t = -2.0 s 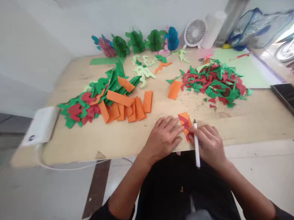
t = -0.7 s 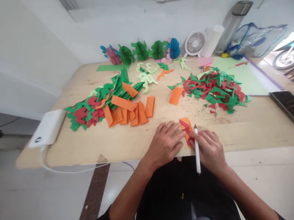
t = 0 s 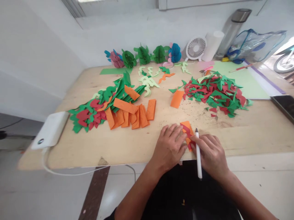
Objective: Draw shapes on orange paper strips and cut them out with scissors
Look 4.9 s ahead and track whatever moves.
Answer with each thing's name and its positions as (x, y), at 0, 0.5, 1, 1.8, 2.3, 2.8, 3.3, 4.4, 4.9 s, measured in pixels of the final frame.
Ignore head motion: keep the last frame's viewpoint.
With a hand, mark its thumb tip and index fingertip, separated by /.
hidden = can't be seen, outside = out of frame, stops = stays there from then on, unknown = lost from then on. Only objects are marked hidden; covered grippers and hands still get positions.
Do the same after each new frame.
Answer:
right hand: (196, 143)/(189, 139) (195, 144)/(189, 138) (195, 144)/(188, 137) stops

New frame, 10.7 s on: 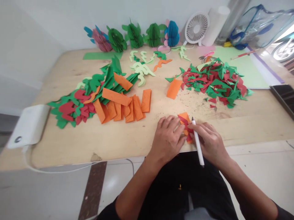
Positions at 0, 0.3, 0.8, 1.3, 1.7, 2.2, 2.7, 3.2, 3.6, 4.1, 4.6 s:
white pen: (198, 142) (196, 142) (196, 143) (211, 125) (204, 117) (202, 115) (202, 116) (203, 119) (206, 120) (208, 124) (212, 128)
right hand: (194, 133)/(186, 129) (194, 134)/(185, 129) (194, 134)/(186, 131) (194, 119)/(187, 117) (185, 115)/(186, 117) (184, 113)/(185, 116) (184, 114)/(184, 117) (185, 116)/(185, 118) (187, 118)/(188, 120) (189, 120)/(190, 122) (193, 122)/(193, 124)

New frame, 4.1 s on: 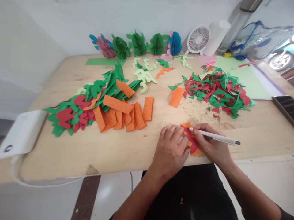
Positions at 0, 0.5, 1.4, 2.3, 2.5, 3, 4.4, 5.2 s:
white pen: (213, 136) (217, 140) (219, 147) (213, 151) (222, 145) (219, 145) stops
right hand: (193, 130)/(193, 132) (197, 133)/(196, 135) (200, 138)/(199, 139) (198, 141)/(191, 136) (202, 137)/(198, 136) (200, 137)/(198, 138) (200, 138)/(198, 139) (199, 138)/(197, 141)

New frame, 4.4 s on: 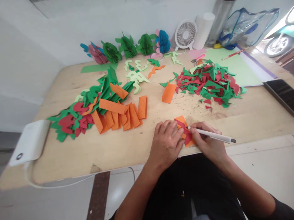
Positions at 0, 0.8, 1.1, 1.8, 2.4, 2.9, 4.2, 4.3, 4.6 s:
white pen: (210, 134) (211, 132) (212, 134) (216, 138) (218, 141) (218, 144) (219, 151) stops
right hand: (192, 129)/(191, 131) (191, 129)/(190, 132) (192, 130)/(191, 132) (196, 132)/(195, 135) (197, 135)/(197, 137) (198, 136)/(198, 138) (199, 140)/(198, 142) stops

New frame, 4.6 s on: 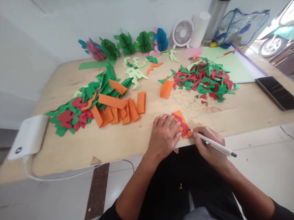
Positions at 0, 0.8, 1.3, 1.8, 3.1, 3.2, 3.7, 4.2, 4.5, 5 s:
white pen: (212, 142) (206, 145) (209, 142) (210, 143) (218, 140) (216, 141) (213, 141) stops
right hand: (195, 133)/(193, 135) (191, 134)/(186, 129) (193, 133)/(187, 129) (193, 132)/(187, 127) (194, 134)/(191, 134) (193, 136)/(191, 137) (191, 136)/(190, 140) stops

